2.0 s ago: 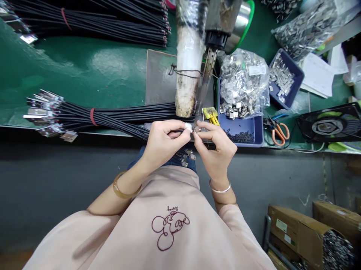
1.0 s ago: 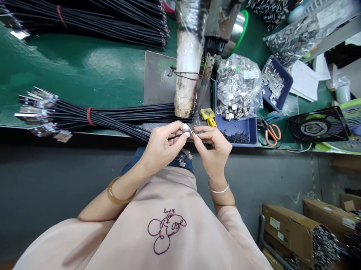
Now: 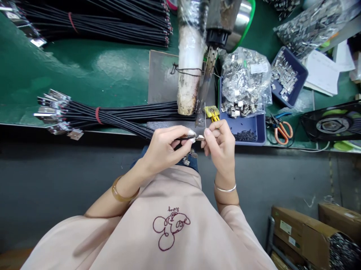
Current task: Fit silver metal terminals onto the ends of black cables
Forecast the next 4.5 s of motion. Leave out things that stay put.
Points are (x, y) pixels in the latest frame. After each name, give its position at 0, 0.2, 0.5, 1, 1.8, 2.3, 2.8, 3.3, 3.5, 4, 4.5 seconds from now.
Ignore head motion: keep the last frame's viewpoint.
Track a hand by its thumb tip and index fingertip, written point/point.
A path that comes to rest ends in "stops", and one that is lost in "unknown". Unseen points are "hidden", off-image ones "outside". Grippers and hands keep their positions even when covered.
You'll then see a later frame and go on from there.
black cable: (182, 139) (173, 141) (172, 141) (173, 140) (174, 139) (176, 137) (175, 137) (175, 138) (176, 139) (174, 136) (178, 133)
silver metal terminal: (201, 138) (196, 139) (196, 136) (195, 135) (196, 133) (195, 131) (194, 133) (193, 134) (193, 136) (196, 134) (197, 129)
left hand: (190, 140)/(193, 142) (188, 142)/(186, 147) (186, 141)/(186, 145) (186, 140)/(186, 143) (188, 138)/(188, 140) (190, 138)/(185, 138) (188, 139)/(184, 139) (188, 139)/(184, 140) (188, 141)/(185, 144) (191, 134)/(190, 138) (192, 130)/(192, 134)
right hand: (205, 130)/(208, 135) (199, 138)/(201, 140) (210, 139)/(209, 139) (209, 138)/(208, 141) (231, 123)/(231, 125) (204, 137)/(201, 136) (197, 136)/(196, 135) (196, 137)/(195, 136) (195, 140)/(192, 139) (210, 138)/(212, 137) (201, 131)/(200, 134)

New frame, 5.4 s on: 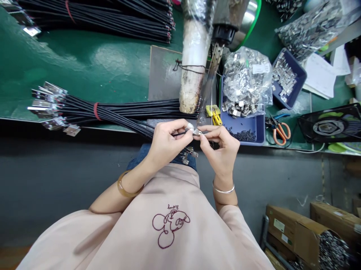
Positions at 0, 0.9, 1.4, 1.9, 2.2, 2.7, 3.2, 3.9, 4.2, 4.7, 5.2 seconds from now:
black cable: hidden (186, 118) (148, 129) (175, 135) (175, 137) (176, 138) (176, 135) (178, 137) (178, 133) stops
silver metal terminal: hidden hidden (235, 120) (205, 133) (193, 133) (195, 136) (197, 134) (198, 134) (198, 130) (197, 125) (197, 128)
left hand: (192, 132)/(193, 137) (179, 119)/(181, 122) (188, 136)/(192, 137) (190, 134)/(186, 145) (189, 135)/(183, 148) (190, 142)/(191, 144) (191, 137)/(190, 140) (191, 139)/(190, 143) (192, 133)/(190, 139) (192, 129)/(191, 135) (191, 132)/(193, 137)
right hand: (201, 136)/(202, 140) (231, 120)/(231, 123) (233, 122)/(236, 127) (208, 134)/(207, 136) (196, 136)/(194, 136) (198, 138)/(196, 138) (201, 143)/(200, 140) (206, 142)/(207, 140) (203, 139)/(203, 139) (199, 135)/(198, 140) (197, 139)/(196, 143)

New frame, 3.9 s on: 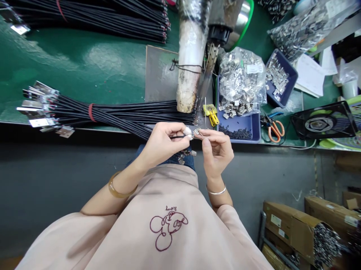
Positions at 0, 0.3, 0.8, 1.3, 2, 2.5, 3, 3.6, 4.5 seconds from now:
black cable: (177, 137) (176, 132) (178, 128) (178, 131) (177, 127) (178, 127) (178, 130) (178, 129) (178, 139)
silver metal terminal: (196, 133) (195, 129) (194, 125) (195, 127) (196, 126) (196, 125) (196, 128) (195, 126) (202, 143)
left hand: (190, 139)/(188, 142) (190, 133)/(189, 139) (189, 128)/(189, 134) (189, 131)/(191, 136) (191, 129)/(193, 130) (191, 128)/(193, 130) (191, 131)/(194, 135) (189, 130)/(194, 132) (191, 138)/(192, 144)
right hand: (204, 141)/(205, 139) (201, 138)/(201, 138) (197, 135)/(196, 139) (195, 138)/(195, 142) (200, 132)/(198, 135) (199, 130)/(197, 133) (199, 135)/(199, 138) (198, 129)/(197, 133) (210, 148)/(212, 149)

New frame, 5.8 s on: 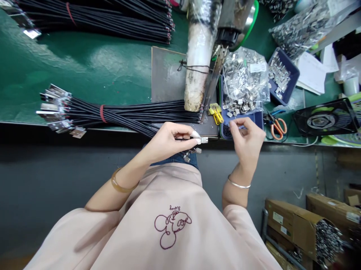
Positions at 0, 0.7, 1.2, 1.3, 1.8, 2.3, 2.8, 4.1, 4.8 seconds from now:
black cable: (182, 140) (181, 134) (182, 134) (183, 134) (185, 134) (182, 134) (183, 132) (184, 129) (182, 149)
silver metal terminal: (204, 140) (204, 128) (202, 126) (202, 127) (202, 127) (201, 132) (200, 131) (201, 126) (200, 150)
left hand: (198, 141)/(197, 144) (196, 132)/(193, 135) (197, 133)/(192, 133) (197, 133)/(192, 133) (196, 134)/(191, 137) (195, 135)/(195, 137) (197, 131)/(197, 136) (195, 127)/(196, 131) (198, 148)/(196, 151)
right hand: (228, 123)/(227, 127) (224, 123)/(225, 122) (210, 129)/(212, 129) (206, 129)/(208, 129) (205, 129)/(204, 131) (211, 129)/(208, 130) (207, 133)/(209, 135) (204, 126)/(204, 131) (267, 150)/(244, 144)

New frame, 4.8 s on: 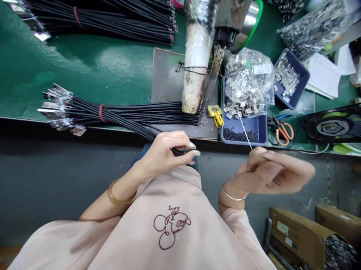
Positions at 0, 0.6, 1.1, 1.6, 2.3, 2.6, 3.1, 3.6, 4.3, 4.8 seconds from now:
yellow plastic tool: (215, 116) (211, 123) (208, 128) (216, 112) stops
black cable: hidden (181, 111) (182, 112) (178, 110) (153, 127) (179, 137) (179, 137) (180, 133) (181, 128) (181, 130)
silver metal terminal: hidden hidden hidden hidden hidden (224, 134) (201, 134) (196, 132) (200, 126) (200, 127)
left hand: (195, 151)/(193, 154) (175, 107)/(176, 114) (175, 111)/(176, 115) (173, 107)/(175, 110) (194, 138)/(197, 139) (195, 138)/(193, 143) (196, 137)/(194, 143) (194, 134)/(195, 140) (195, 128)/(196, 134) (195, 130)/(195, 137)
right hand: (265, 158)/(242, 150) (208, 129)/(218, 137) (204, 138)/(215, 147) (221, 113)/(225, 116) (229, 119)/(230, 122) (222, 135)/(228, 142) (207, 139)/(206, 139) (210, 139)/(209, 138) (204, 135)/(200, 138) (202, 139)/(199, 140)

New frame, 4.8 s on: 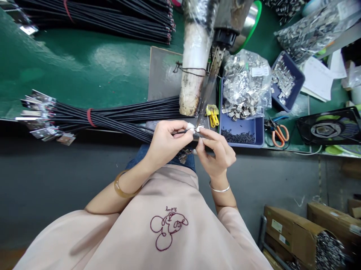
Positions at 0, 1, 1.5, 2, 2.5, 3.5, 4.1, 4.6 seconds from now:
black cable: (178, 132) (179, 129) (179, 133) (178, 133) (179, 136) (177, 136) (179, 140) (180, 145)
silver metal terminal: (197, 130) (198, 129) (199, 131) (197, 130) (198, 132) (197, 132) (194, 139) (204, 144)
left hand: (193, 133)/(193, 139) (192, 131)/(196, 135) (193, 134)/(197, 139) (192, 132)/(194, 138) (193, 135)/(193, 140) (192, 133)/(193, 137) (189, 139)/(187, 146) (190, 144)/(189, 152)
right hand: (199, 141)/(196, 143) (201, 134)/(199, 138) (202, 136)/(202, 140) (200, 134)/(199, 139) (200, 136)/(199, 140) (199, 136)/(197, 140) (195, 139)/(195, 140) (225, 127)/(226, 127)

